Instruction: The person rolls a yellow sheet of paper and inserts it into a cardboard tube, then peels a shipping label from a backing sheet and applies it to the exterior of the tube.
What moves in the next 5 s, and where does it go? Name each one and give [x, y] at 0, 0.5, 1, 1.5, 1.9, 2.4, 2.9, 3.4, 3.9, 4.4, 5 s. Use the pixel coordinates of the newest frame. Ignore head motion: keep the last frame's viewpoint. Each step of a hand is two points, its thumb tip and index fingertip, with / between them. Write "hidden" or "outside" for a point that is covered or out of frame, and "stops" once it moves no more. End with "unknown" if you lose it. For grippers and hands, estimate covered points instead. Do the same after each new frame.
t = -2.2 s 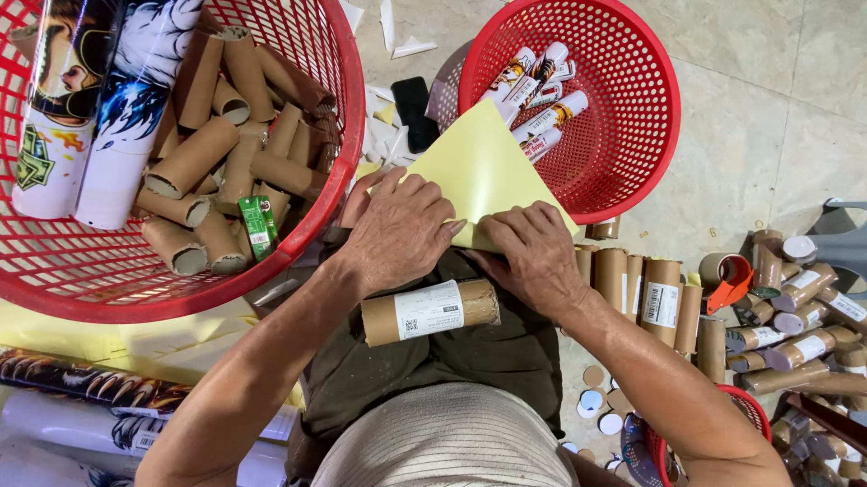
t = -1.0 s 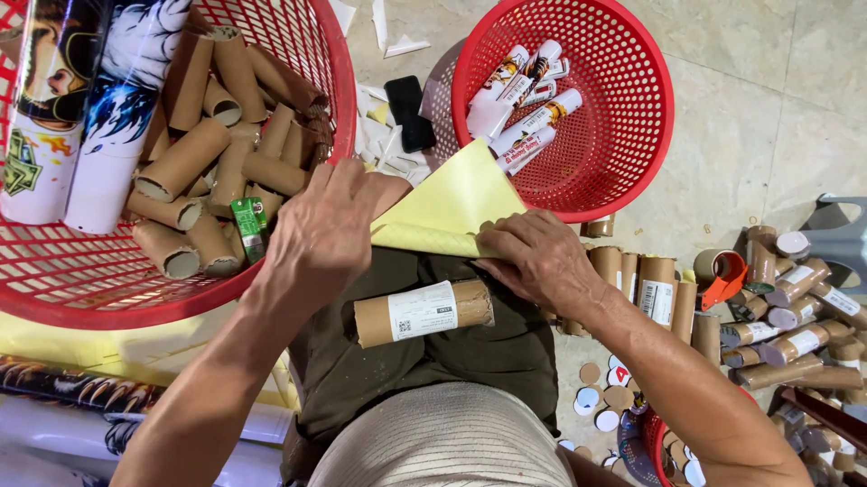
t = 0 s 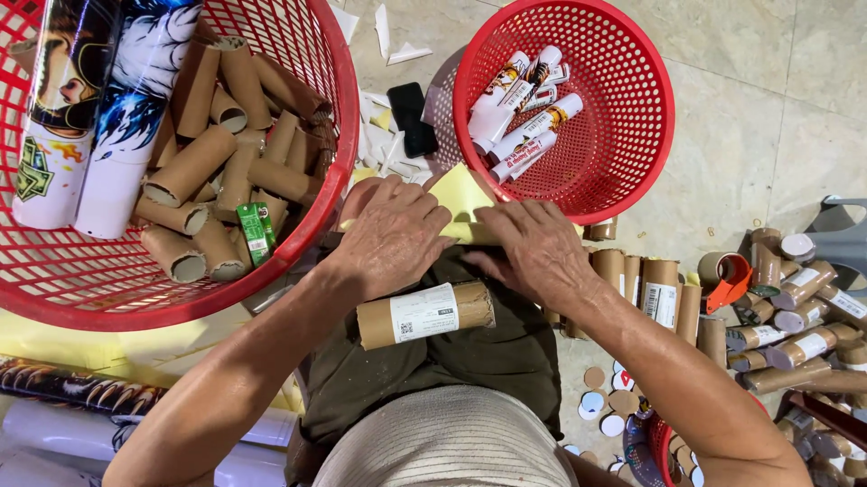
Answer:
yellow paper sheet: [461, 210] [435, 184] [391, 131] [368, 119] [334, 118] [371, 194] [293, 149] [314, 170] [320, 158] [302, 156] [244, 163]
left hand: [449, 244]/[437, 227] [450, 222]/[434, 240] [423, 165]/[428, 147] [412, 132]/[400, 122] [420, 183]/[426, 167] [452, 213]/[447, 193] [227, 83]/[287, 126] [245, 106]/[308, 151] [282, 109]/[338, 164] [275, 121]/[342, 157] [245, 142]/[329, 167]
right hand: [473, 256]/[485, 213] [478, 235]/[479, 200] [443, 194]/[440, 160] [412, 212]/[410, 164] [425, 216]/[413, 176] [431, 231]/[434, 206] [433, 205]/[418, 186] [388, 235]/[374, 180] [394, 223]/[396, 215] [403, 225]/[409, 201] [417, 203]/[382, 193]

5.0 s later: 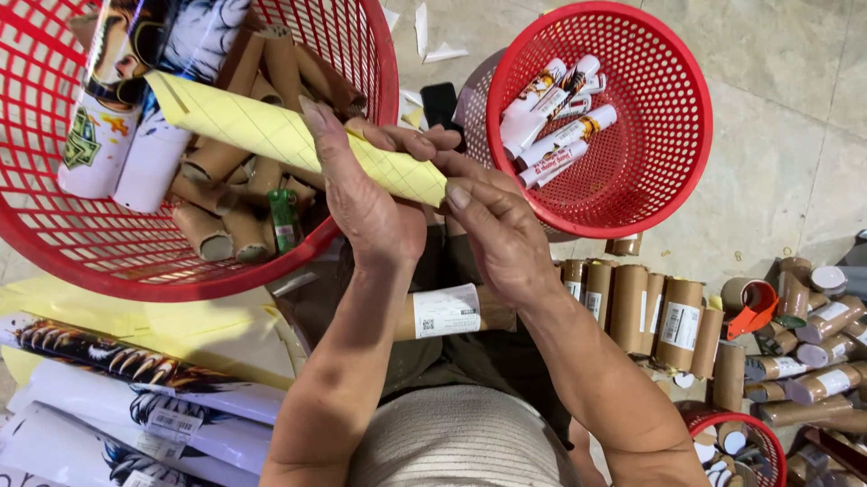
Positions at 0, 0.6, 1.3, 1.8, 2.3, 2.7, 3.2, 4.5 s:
yellow paper sheet: [298, 141] [256, 147] [355, 143] [610, 75] [620, 140] [564, 199] [556, 210] [558, 186]
cardboard tube with white label: [447, 311] [447, 311] [491, 248] [538, 214] [526, 209] [513, 223] [512, 223] [554, 213]
left hand: [302, 119]/[378, 151] [262, 128]/[354, 163] [462, 168]/[477, 185] [619, 136]/[647, 101] [605, 233]/[596, 121] [552, 231]/[563, 175] [534, 228]/[551, 176] [580, 219]/[608, 173]
right hand: [459, 193]/[425, 181] [435, 194]/[437, 178] [476, 274]/[507, 219] [529, 221]/[560, 144] [513, 246]/[532, 199] [514, 248]/[538, 196] [507, 252]/[523, 204] [604, 218]/[600, 202]

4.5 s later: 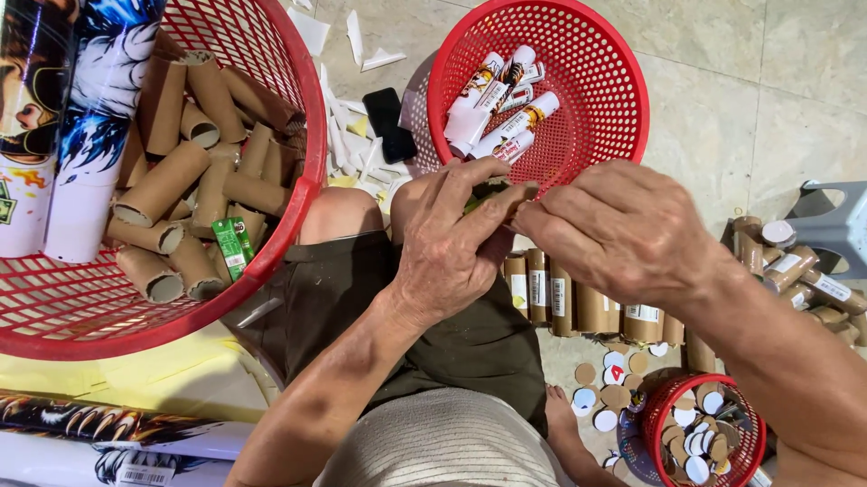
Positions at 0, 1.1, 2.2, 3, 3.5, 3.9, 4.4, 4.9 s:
yellow paper sheet: [485, 196] [480, 218] [456, 220] hidden hidden hidden hidden hidden
cardboard tube with white label: [485, 223] [473, 239] [460, 228] [546, 275] hidden hidden hidden hidden
left hand: [514, 224]/[529, 179] [466, 218]/[481, 183] [435, 217]/[450, 176] [419, 243]/[407, 188] [147, 272]/[129, 264] [144, 392]/[137, 393] [76, 355]/[62, 359] [112, 364]/[93, 348]
right hand: [533, 223]/[526, 208] [491, 235]/[494, 218] [446, 283]/[482, 191] [540, 304]/[567, 294] [538, 302]/[547, 297] [552, 266]/[547, 258] [518, 257]/[522, 242] [527, 265]/[536, 253]

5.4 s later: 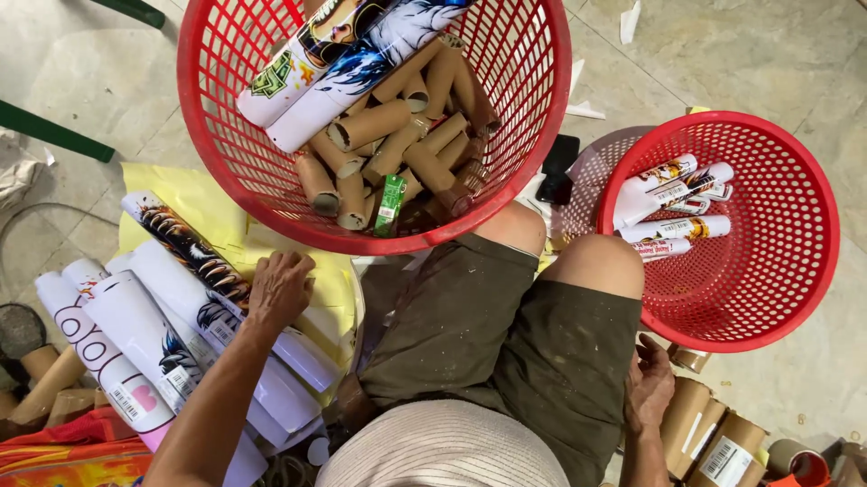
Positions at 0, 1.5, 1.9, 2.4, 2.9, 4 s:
yellow paper sheet: [309, 291] [531, 293] [529, 319] [539, 323] [525, 321] [570, 290]
rolled white and red sticker: [688, 204] [688, 204] [688, 204] [688, 204] [688, 204] [700, 220]
left hand: [312, 282]/[312, 265] [458, 231]/[457, 238] [481, 272]/[465, 237] [509, 300]/[487, 238] [485, 313]/[466, 249] [546, 280]/[544, 220]
right hand: [630, 347]/[644, 339] [607, 324]/[617, 293] [661, 311]/[667, 311] [679, 261]/[694, 265] [673, 242]/[681, 261] [741, 209]/[756, 209]

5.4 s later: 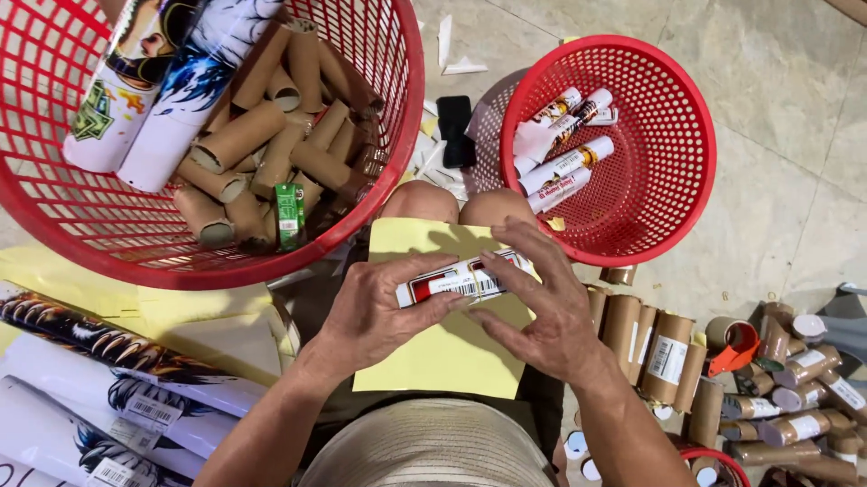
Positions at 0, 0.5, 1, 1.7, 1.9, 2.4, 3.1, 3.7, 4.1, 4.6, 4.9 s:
rolled white and red sticker: [463, 280] [454, 292] [455, 286] [470, 287] [470, 286] [476, 275] [471, 284] [475, 323] [467, 379] stops
white barcode shipping label: [471, 281] [464, 292] [463, 283] [483, 285] [473, 286] [489, 273] [476, 284] [587, 241] [511, 276] [453, 296] [454, 294]
left hand: [457, 303]/[452, 257] [453, 317]/[450, 272] [455, 306]/[457, 265] [456, 312]/[456, 283] [477, 305]/[477, 261] [460, 295]/[467, 274] [467, 281]/[464, 283] [439, 333]/[451, 300] [451, 377]/[440, 311] [464, 288]/[473, 255] [462, 285]/[471, 266]
right hand: [479, 308]/[488, 251] [470, 319]/[477, 267] [473, 312]/[477, 261] [493, 310]/[494, 274] [490, 310]/[486, 274] [505, 293]/[502, 263] [483, 299]/[480, 266] [614, 235]/[610, 223] [521, 284]/[525, 245] [499, 293]/[492, 253] [482, 288]/[485, 285]

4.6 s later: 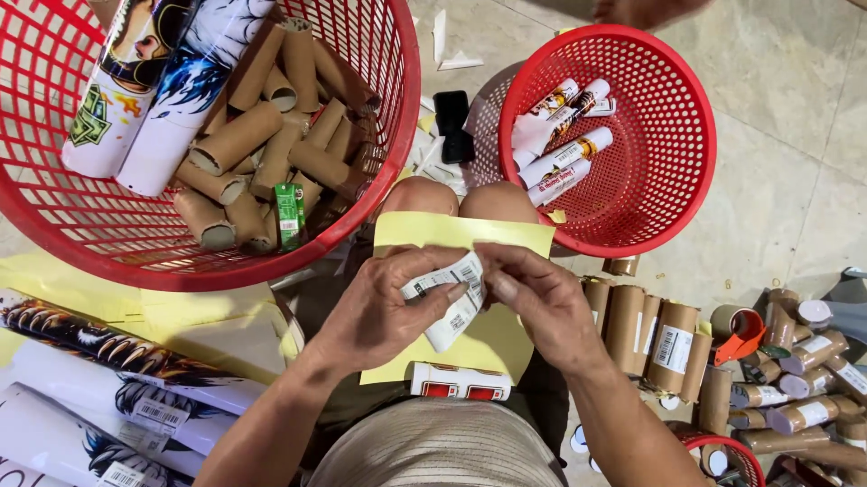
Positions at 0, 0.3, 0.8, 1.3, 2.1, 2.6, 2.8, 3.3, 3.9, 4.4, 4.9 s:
white barcode shipping label: [447, 298] [448, 295] [444, 282] [445, 281] [475, 286] [481, 293] [482, 292] stops
left hand: [458, 289]/[466, 256] [456, 287]/[465, 267] [441, 269]/[437, 252] [439, 268]/[434, 248] [462, 292]/[490, 263] [464, 300]/[492, 274] [468, 299]/[491, 277] [468, 296]/[490, 270] [468, 297]/[496, 269] [467, 295]/[491, 267] [461, 294]/[475, 280]
right hand: [494, 293]/[486, 253] [477, 288]/[480, 285] [507, 278]/[497, 282] [509, 281]/[497, 285] [502, 281]/[498, 289] [507, 282]/[504, 287] [505, 279]/[498, 284] stops

